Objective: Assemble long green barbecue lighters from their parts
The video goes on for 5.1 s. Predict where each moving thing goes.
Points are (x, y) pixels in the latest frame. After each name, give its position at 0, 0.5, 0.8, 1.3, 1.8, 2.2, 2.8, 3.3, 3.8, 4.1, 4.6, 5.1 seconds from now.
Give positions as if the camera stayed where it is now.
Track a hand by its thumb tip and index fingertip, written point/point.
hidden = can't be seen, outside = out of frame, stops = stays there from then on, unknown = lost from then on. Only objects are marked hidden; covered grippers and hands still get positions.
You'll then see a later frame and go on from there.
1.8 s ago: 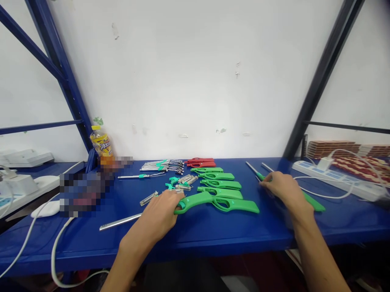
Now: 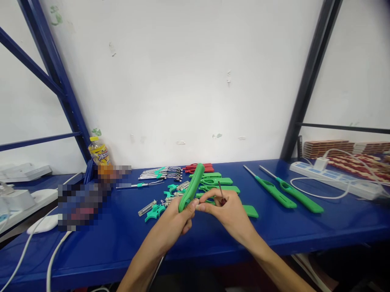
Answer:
long green barbecue lighter: (184, 203) (179, 201) (179, 202) (178, 200) (174, 204) (170, 218) (179, 229) stops
small red-handled screwdriver: (222, 198) (219, 197) (218, 197) (218, 199) (240, 187) (227, 200) (221, 225) (219, 224) (216, 224) (217, 224) (226, 203) (224, 197)
left hand: (203, 197)/(192, 212) (202, 197)/(191, 213) (201, 197)/(191, 214) (199, 194)/(191, 210) (181, 202)/(183, 201) (176, 223)/(181, 217) (186, 238)/(186, 227) (186, 236)/(186, 226) (187, 237)/(186, 227) (187, 236)/(186, 228) (189, 236)/(193, 220) (204, 235)/(208, 220)
right hand: (195, 203)/(200, 206) (196, 200)/(202, 205) (197, 199)/(203, 205) (198, 197)/(197, 202) (221, 179)/(224, 188) (214, 193)/(219, 205) (217, 219)/(226, 229) (216, 221)/(227, 227) (210, 219)/(226, 229) (211, 219)/(226, 230) (227, 206)/(217, 203) (226, 187)/(234, 187)

